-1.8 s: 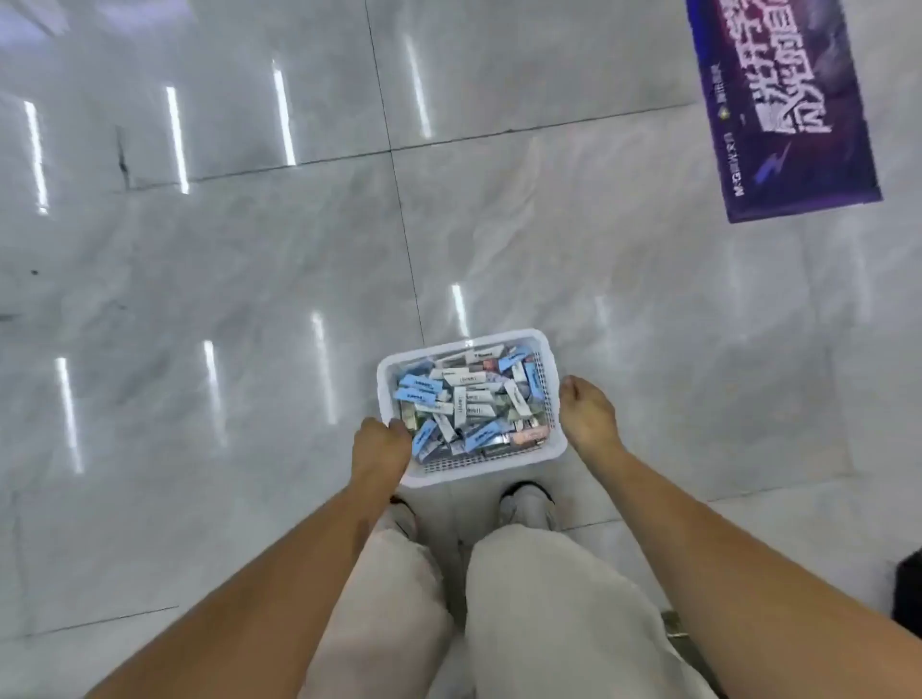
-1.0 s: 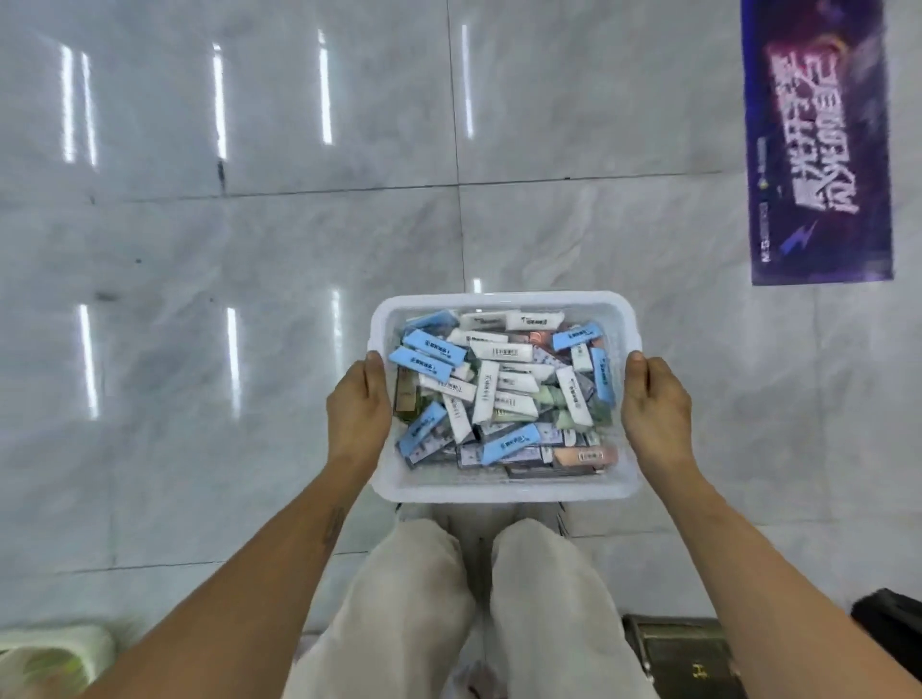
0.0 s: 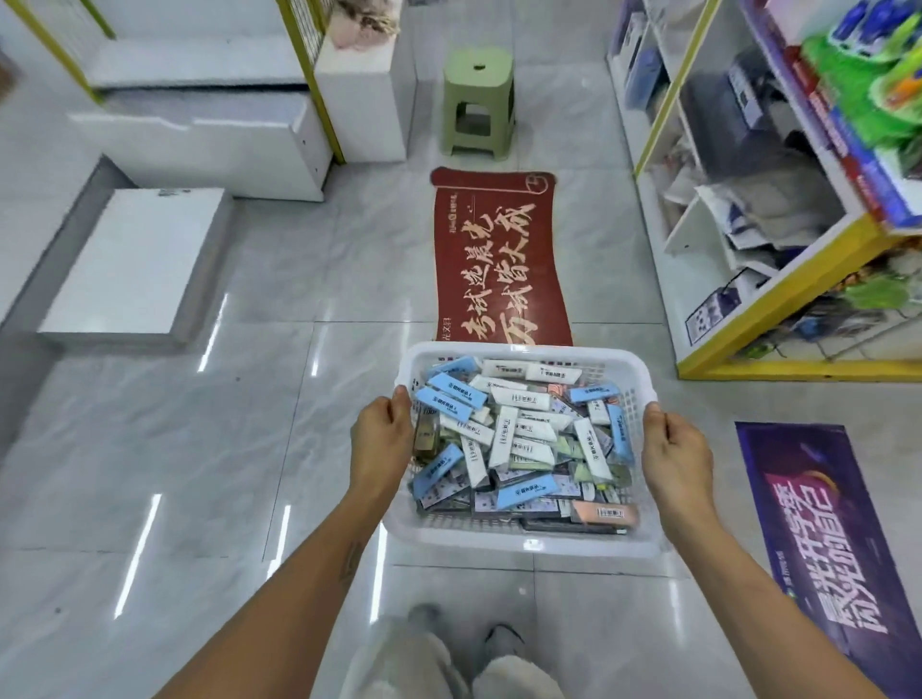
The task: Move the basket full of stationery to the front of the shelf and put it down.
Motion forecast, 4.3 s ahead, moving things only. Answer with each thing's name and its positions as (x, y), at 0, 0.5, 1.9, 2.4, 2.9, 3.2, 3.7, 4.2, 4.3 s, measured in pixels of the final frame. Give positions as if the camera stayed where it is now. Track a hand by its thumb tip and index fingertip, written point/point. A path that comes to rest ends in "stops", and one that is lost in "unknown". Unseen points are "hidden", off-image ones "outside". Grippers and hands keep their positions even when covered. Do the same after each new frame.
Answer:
white plastic basket of stationery: (521, 447) (491, 151) outside outside outside (599, 35) (590, 57) (586, 80) (583, 89)
left hand: (397, 385)/(407, 427) (404, 104)/(402, 135) outside outside outside (610, 24)/(600, 28) (599, 42)/(593, 52) (592, 70)/(588, 72) (589, 78)/(585, 79)
right hand: (657, 403)/(645, 440) (599, 123)/(583, 158) outside outside (640, 3)/(622, 11) (618, 66)/(603, 72) (616, 77)/(606, 90) (608, 108)/(598, 117) (602, 119)/(592, 126)

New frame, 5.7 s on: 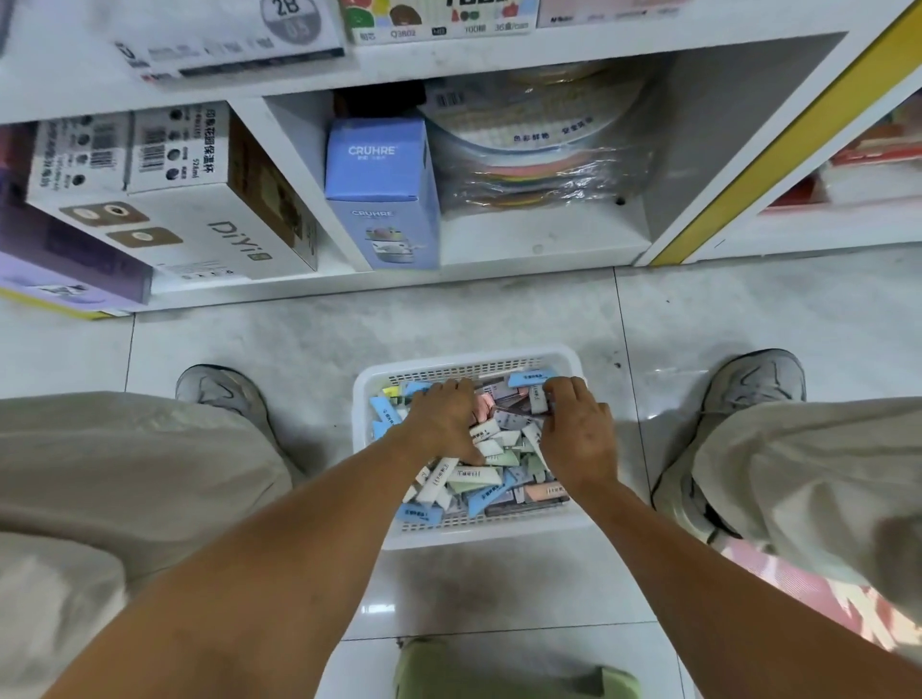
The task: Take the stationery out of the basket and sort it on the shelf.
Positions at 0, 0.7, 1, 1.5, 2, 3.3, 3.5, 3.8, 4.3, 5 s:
pink-capped pencil lead case: hidden hidden (498, 395) outside outside outside stops
pink-capped pencil lead case: hidden hidden (466, 384) (307, 67) outside outside outside outside outside outside
left hand: (479, 462)/(470, 394) (493, 411)/(491, 380) (502, 367)/(498, 317) outside outside outside outside outside outside outside
right hand: (560, 417)/(549, 393) (565, 406)/(548, 383) (543, 360)/(527, 343) outside outside outside outside outside outside outside

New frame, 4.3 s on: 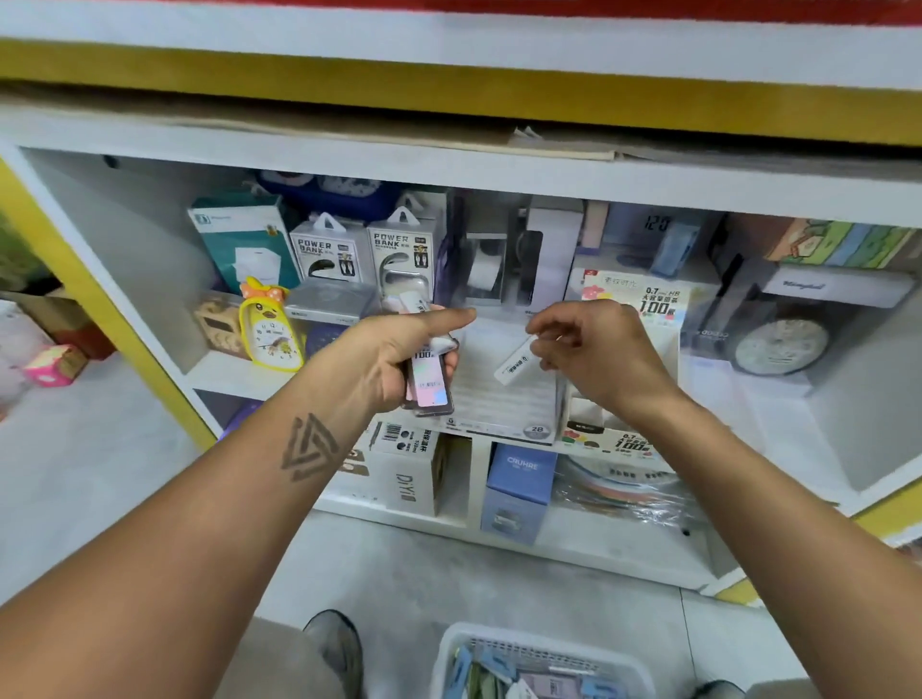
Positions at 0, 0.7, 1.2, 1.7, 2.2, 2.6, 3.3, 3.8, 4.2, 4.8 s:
pink-capped pencil lead case: (428, 376) (385, 392) (413, 404) (431, 391) (412, 373) (408, 364) (405, 367) (503, 373) (630, 323) hidden
pink-capped pencil lead case: hidden hidden hidden hidden hidden hidden hidden (480, 358) (538, 357) (563, 365)
slim white lead refill case: (519, 360) (457, 393) (460, 404) stops
slim white lead refill case: hidden (383, 326) (427, 340) (510, 352) (481, 344) (484, 351) (458, 382) hidden hidden hidden
left hand: (481, 323)/(460, 322) (438, 351)/(423, 338) (478, 367)/(457, 353) (494, 354)/(477, 351) (459, 345)/(441, 335) (412, 340)/(415, 331) (412, 348)/(420, 339) (519, 336)/(524, 344) (530, 345)/(540, 336) (565, 355)/(576, 347)
right hand: (541, 347)/(531, 335) (466, 370)/(458, 367) (467, 326)/(457, 335) (489, 329)/(486, 316) (505, 349)/(503, 331) (502, 346)/(490, 330) (476, 371)/(464, 373) (520, 327)/(511, 328) (652, 286)/(664, 278) (619, 327)/(604, 317)

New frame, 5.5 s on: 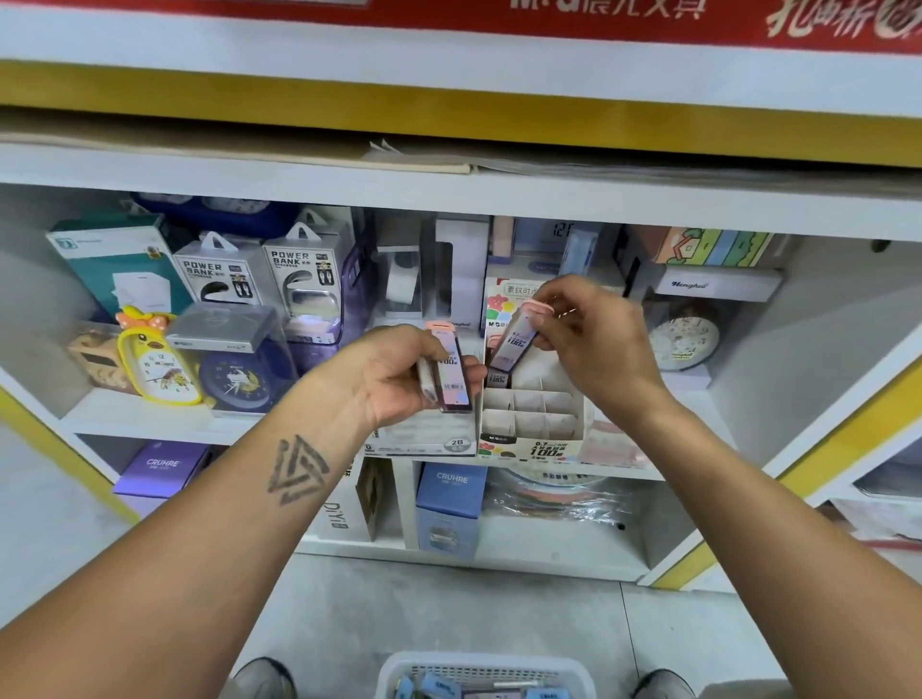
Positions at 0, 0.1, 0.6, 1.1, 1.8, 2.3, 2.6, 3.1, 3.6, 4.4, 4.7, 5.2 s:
pink-capped pencil lead case: (449, 366) (451, 364) (477, 369) (515, 347) (499, 363) stops
slim white lead refill case: hidden hidden (452, 351) (433, 371) (452, 371) (422, 380) (401, 395) (392, 378) (376, 391) stops
slim white lead refill case: (428, 380) (425, 382) (430, 384) (417, 388) (413, 399) (324, 399) (290, 396) (307, 383) (315, 386) (379, 341) (386, 365) (372, 387)
left hand: (441, 365)/(457, 356) (443, 365)/(459, 360) (476, 366)/(491, 360) (434, 362)/(452, 359) (452, 380)/(452, 360) (364, 368)/(369, 364) (303, 356)/(332, 377) (311, 387)/(315, 361) (311, 394)/(330, 363) (326, 380)/(338, 359) (325, 422)/(372, 375) (314, 435)/(373, 382)
right hand: (536, 317)/(535, 306) (524, 327)/(521, 314) (504, 330)/(503, 320) (525, 327)/(527, 314) (483, 336)/(479, 327) (434, 358)/(438, 362) (420, 391)/(425, 387) (412, 368)/(399, 356) (387, 374)/(367, 369) (413, 334)/(410, 322) (402, 353)/(397, 345) (395, 376)/(369, 359)

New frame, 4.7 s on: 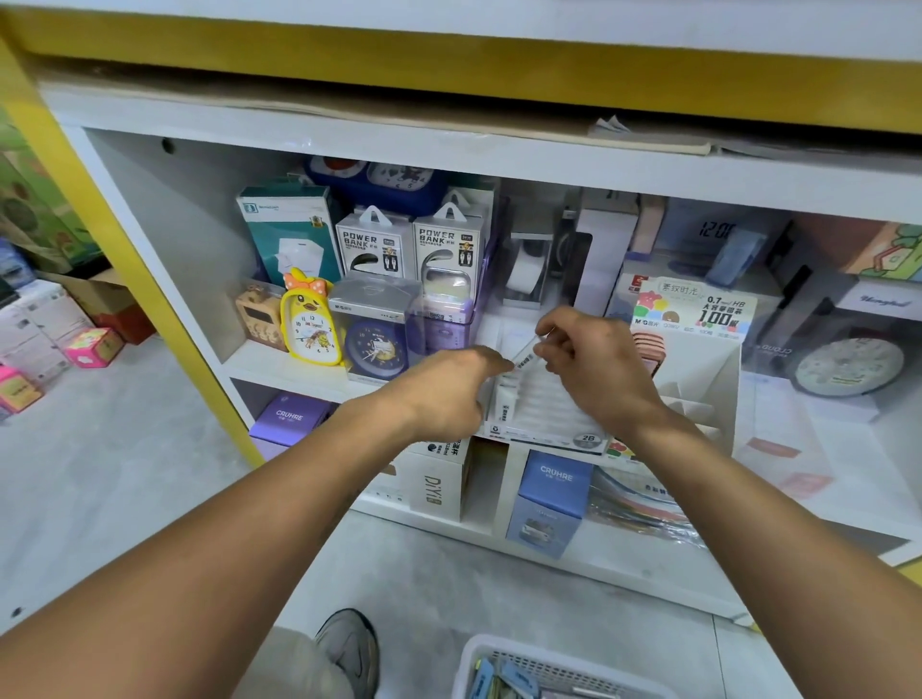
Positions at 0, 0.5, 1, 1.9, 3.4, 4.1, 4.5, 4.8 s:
slim white lead refill case: (529, 352) (510, 372) stops
yellow-capped pencil lead case: hidden hidden hidden hidden hidden outside outside (720, 550)
bunch of green and blue lead cases: hidden hidden hidden hidden outside outside outside (598, 593)
left hand: (468, 400)/(512, 360) (456, 410)/(511, 367) (523, 588)/(532, 574) outside/(493, 673) outside outside outside/(586, 695) (654, 623)/(652, 590)
right hand: (545, 342)/(540, 333) (533, 364)/(507, 344) (609, 584)/(589, 584) outside outside outside outside (777, 553)/(753, 525)

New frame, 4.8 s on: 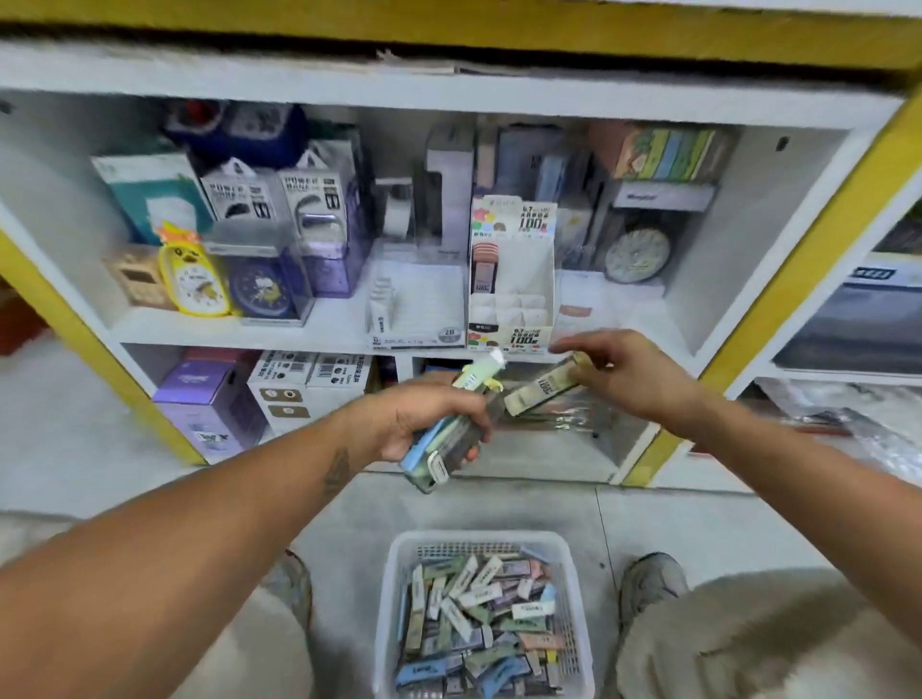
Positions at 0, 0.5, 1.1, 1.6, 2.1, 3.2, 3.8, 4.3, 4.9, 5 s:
yellow-capped pencil lead case: (545, 386) (538, 238) (514, 258) hidden hidden (510, 258) (510, 258) (505, 253) stops
white-capped pencil lead case: (454, 450) (455, 298) (473, 285) (476, 271) (453, 252) (540, 236) (534, 263) (531, 262) stops
bunch of green and blue lead cases: (449, 421) (437, 291) (450, 285) (454, 278) (430, 267) (435, 271) (456, 282) (454, 282) (465, 288) (467, 290)
left hand: (486, 429)/(488, 413) (471, 282)/(471, 279) (483, 276)/(490, 270) (481, 258)/(489, 257) (446, 238)/(446, 242) (465, 249)/(457, 250) (485, 262)/(476, 261) (486, 267)/(477, 262) (500, 286)/(502, 268) (502, 293)/(504, 274)
right hand: (570, 371)/(556, 358) (556, 215)/(552, 198) (524, 235)/(521, 230) (479, 238)/(497, 257) (452, 298)/(460, 271) (562, 205)/(567, 199) (546, 245)/(542, 245) (508, 245)/(513, 240) (484, 217)/(480, 217) (492, 221)/(489, 221)

